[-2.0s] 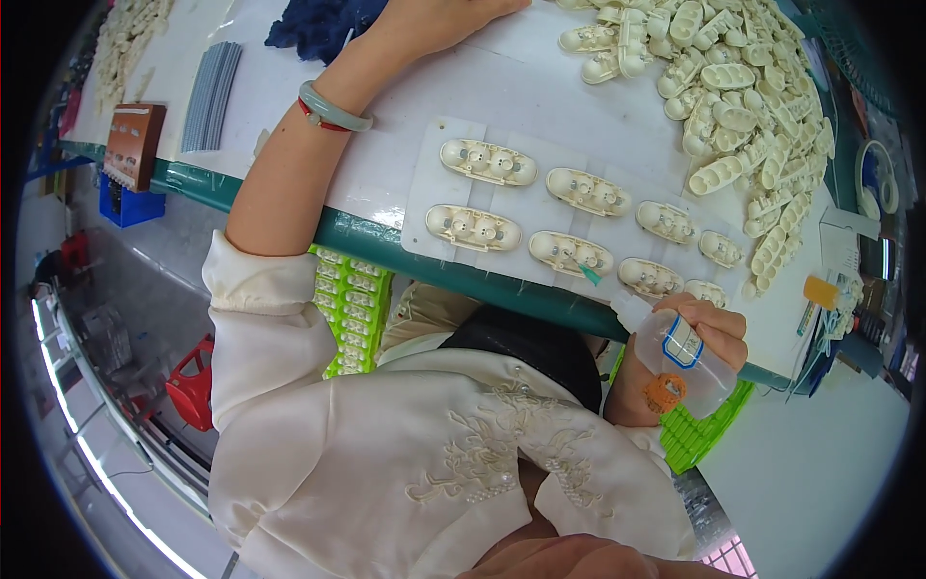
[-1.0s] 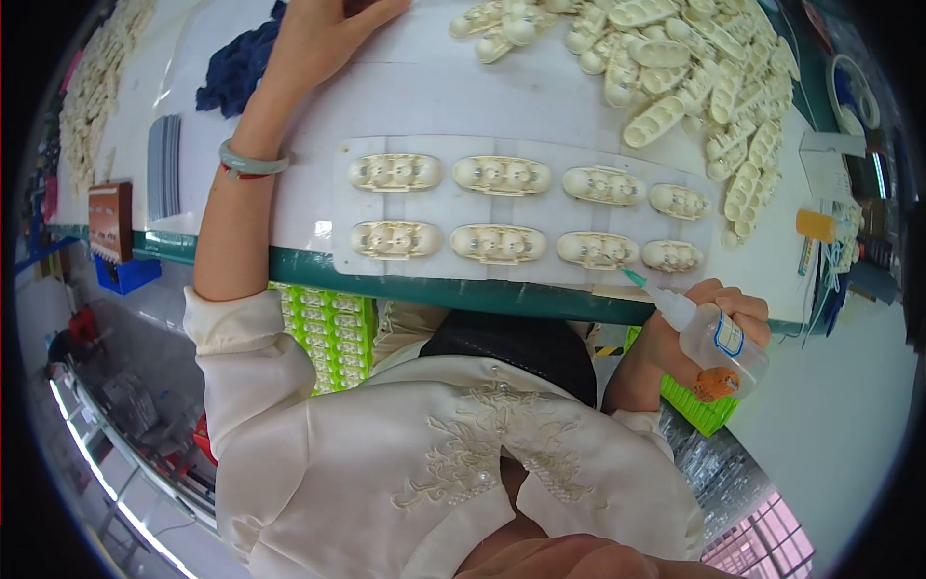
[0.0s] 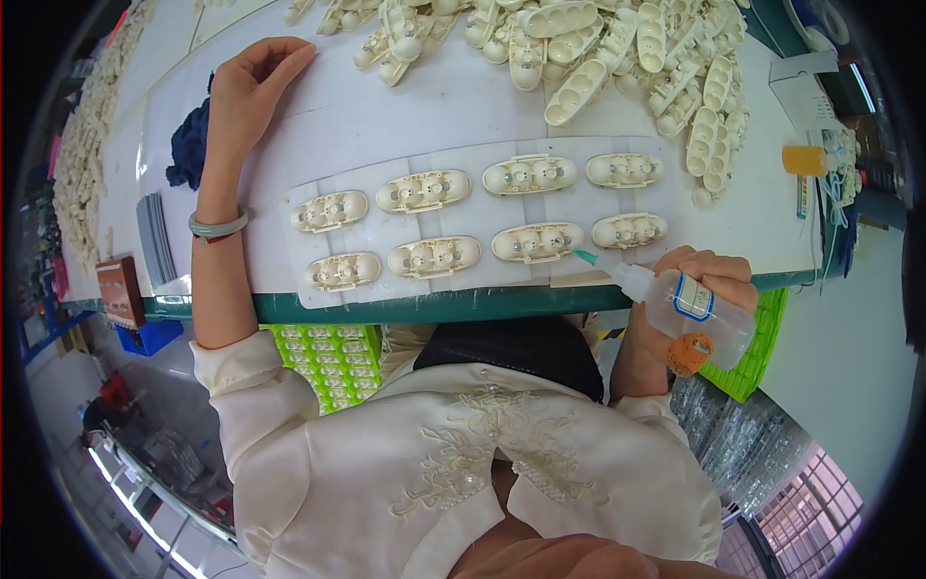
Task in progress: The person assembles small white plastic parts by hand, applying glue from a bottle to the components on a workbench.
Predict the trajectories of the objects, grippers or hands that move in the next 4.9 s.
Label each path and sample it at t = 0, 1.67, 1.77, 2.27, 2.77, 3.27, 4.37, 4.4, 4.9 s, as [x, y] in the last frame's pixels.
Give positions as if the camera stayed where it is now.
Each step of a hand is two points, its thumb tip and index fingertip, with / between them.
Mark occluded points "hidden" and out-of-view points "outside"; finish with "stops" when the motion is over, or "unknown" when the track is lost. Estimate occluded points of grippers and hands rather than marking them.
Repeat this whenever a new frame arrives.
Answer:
clear glue bottle with green nozzle: [694, 311] [740, 312] [743, 311] [851, 288] [852, 166] [801, 177] stops
short silver rod of stacked magnets: hidden hidden hidden hidden [222, 192] [223, 165] [168, 291] [169, 291] [174, 297]
left hand: [303, 54]/[303, 51] [290, 57]/[291, 55] [291, 57]/[292, 55] [253, 75]/[253, 64] [201, 258]/[196, 251] [229, 172]/[206, 159] [167, 269]/[190, 277] [167, 271]/[190, 278] [176, 277]/[199, 285]
right hand: [683, 328]/[705, 276] [747, 321]/[746, 282] [747, 322]/[747, 279] [790, 236]/[803, 220] [769, 102]/[803, 105] [748, 127]/[779, 117] [156, 177]/[161, 168] [157, 178]/[161, 168] [165, 182]/[169, 165]

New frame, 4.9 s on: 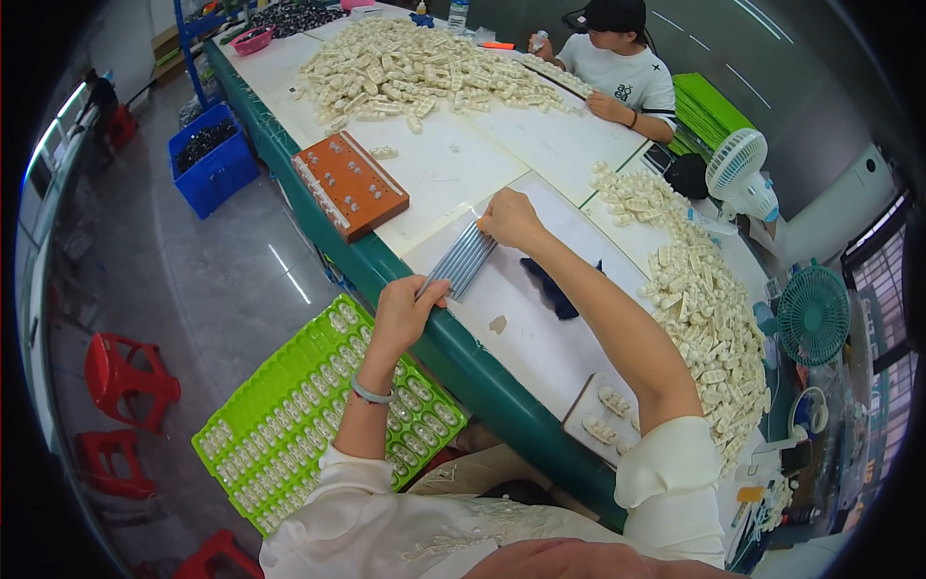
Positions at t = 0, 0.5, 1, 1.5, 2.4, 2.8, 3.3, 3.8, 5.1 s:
long silver rod of stacked magnets: [460, 255] [458, 258] [470, 260] [443, 271] [605, 462] [615, 486] [591, 459] [540, 432] [696, 530]
short silver rod of stacked magnets: [424, 287] [424, 285] [424, 277] [415, 285] hidden hidden hidden [650, 315] [571, 320]
left hand: [444, 283]/[435, 306] [447, 282]/[436, 296] [447, 274]/[438, 296] [435, 285]/[435, 303] [593, 471]/[579, 491] [615, 477]/[612, 489] [625, 438]/[623, 461] [558, 388]/[568, 410] [682, 526]/[680, 526]
right hand: [483, 224]/[494, 221] [472, 236]/[478, 235] [499, 221]/[495, 224] [467, 250]/[471, 252] [619, 470]/[614, 450] [640, 484]/[634, 470] [637, 452]/[633, 433] [622, 303]/[619, 290] [678, 542]/[701, 534]

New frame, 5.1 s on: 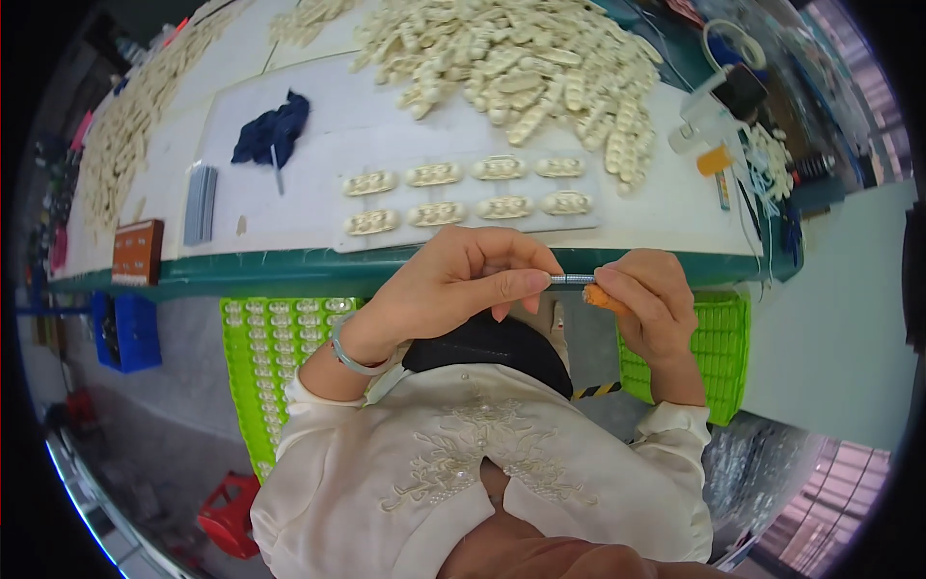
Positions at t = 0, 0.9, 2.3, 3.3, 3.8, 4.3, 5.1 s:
long silver rod of stacked magnets: [564, 279] [633, 314] [599, 389] [596, 388] [616, 376] [647, 346] [653, 334]
left hand: [544, 280]/[557, 277] [625, 326]/[639, 312] [615, 378]/[598, 404] [607, 381]/[584, 401] [623, 375]/[605, 385] [641, 360]/[648, 351] [625, 343]/[651, 325]
right hand: [592, 295]/[600, 274] [624, 323]/[642, 320] [636, 401]/[645, 404] [648, 390]/[657, 402] [648, 376]/[679, 383] [675, 361]/[687, 355] [671, 368]/[677, 325]

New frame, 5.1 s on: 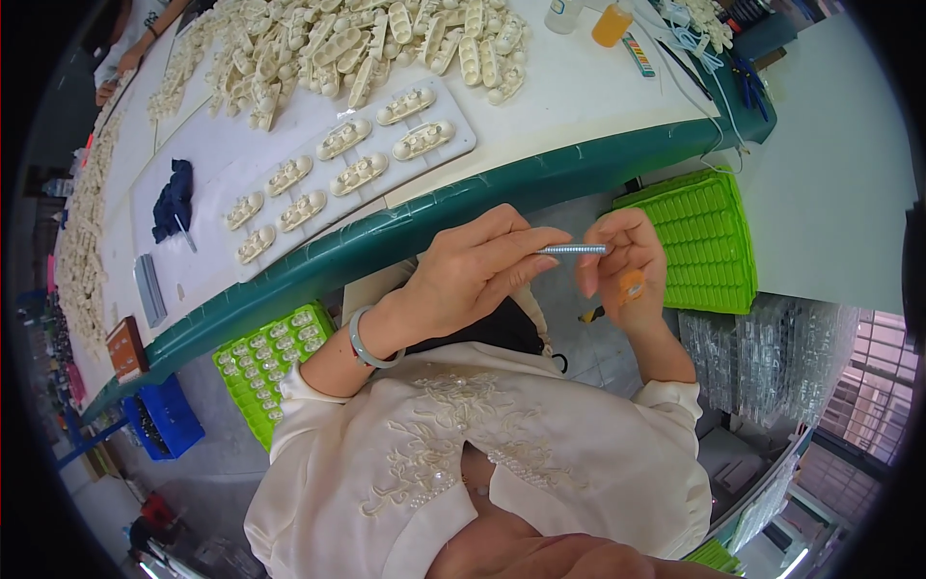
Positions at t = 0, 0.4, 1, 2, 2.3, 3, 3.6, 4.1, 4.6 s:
long silver rod of stacked magnets: [569, 249] [569, 244] [525, 245] [310, 209] [331, 195] [317, 180] [373, 56] [384, 60] [385, 63]
left hand: [537, 270]/[560, 240] [536, 268]/[559, 240] [504, 261]/[506, 242] [335, 193]/[359, 185] [361, 200]/[376, 177] [350, 189]/[362, 175] [392, 83]/[397, 73] [407, 91]/[410, 84] [407, 93]/[409, 86]
right hand: [605, 286]/[604, 228] [647, 241]/[615, 238] [602, 209]/[562, 210] [631, 467]/[721, 485] [592, 490]/[692, 548] [613, 500]/[682, 551] [603, 476]/[678, 542] [617, 482]/[680, 548] [587, 446]/[679, 507]

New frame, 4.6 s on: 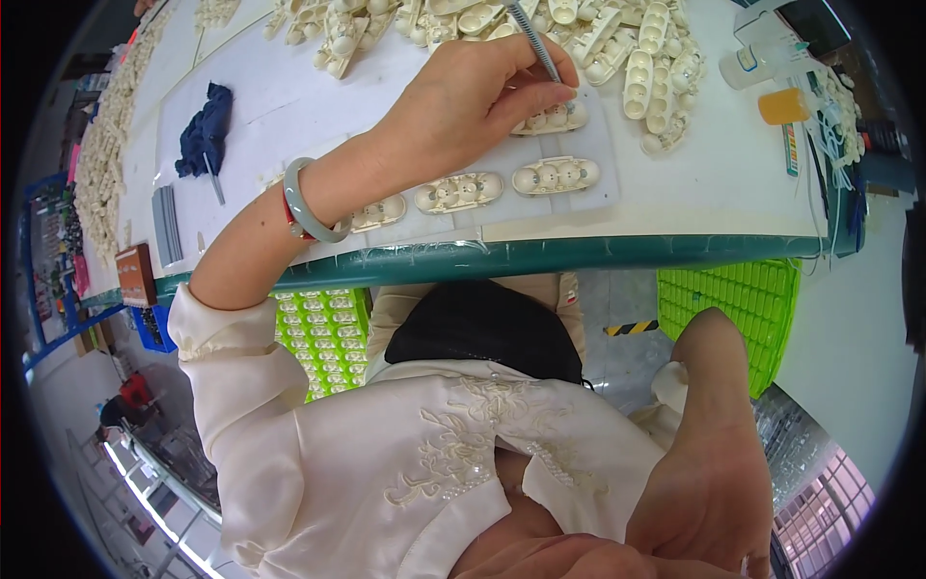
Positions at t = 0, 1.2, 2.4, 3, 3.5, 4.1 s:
long silver rod of stacked magnets: [535, 43] [566, 48] hidden hidden hidden hidden
left hand: [556, 100]/[559, 87] [567, 112]/[567, 92] [525, 7]/outside [531, 90]/[523, 71] [535, 99]/[532, 75] [553, 112]/[548, 89]
right hand: outside [688, 251]/[712, 217] [565, 92]/[576, 105] [560, 90]/[574, 97] [579, 86]/[575, 93] [561, 87]/[552, 91]

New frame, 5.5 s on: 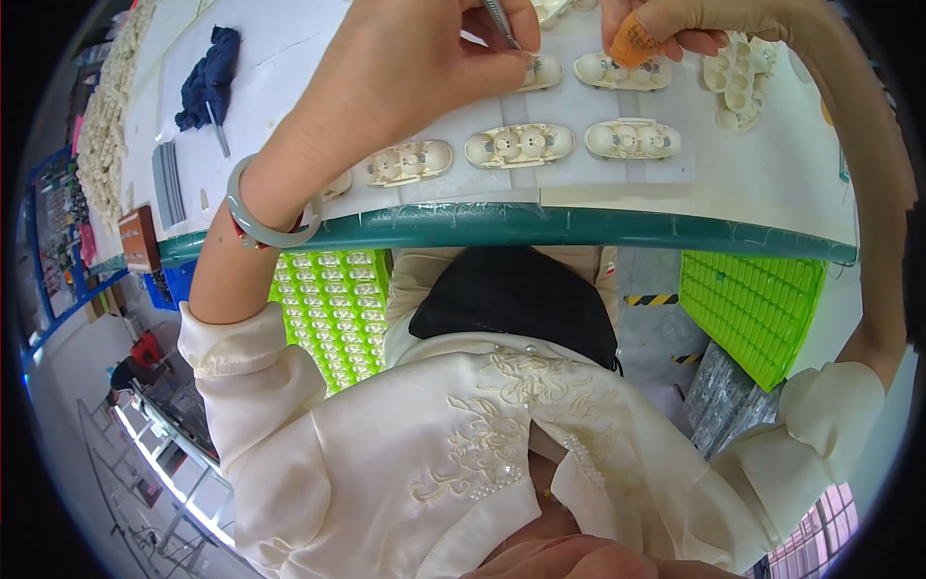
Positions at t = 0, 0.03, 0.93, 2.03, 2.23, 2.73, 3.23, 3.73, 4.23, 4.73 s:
long silver rod of stacked magnets: [499, 20] [500, 21] hidden hidden hidden [503, 58] [485, 44] [466, 31] [472, 30] [475, 45]
left hand: [532, 59]/[519, 45] [529, 57]/[516, 44] [491, 7]/outside [451, 23]/[434, 10] [481, 44]/[465, 26] [499, 36]/[485, 15] [475, 14]/outside [502, 47]/[489, 44] [487, 63]/[479, 54] [488, 65]/[484, 53]
right hand: [631, 60]/[641, 63] [631, 59]/[641, 62] [561, 58]/[583, 66] [532, 46]/[547, 53] [550, 41]/[576, 51] [544, 42]/[574, 53] [538, 43]/[564, 55] [538, 52]/[568, 64] [547, 51]/[557, 55] [516, 42]/[516, 54]

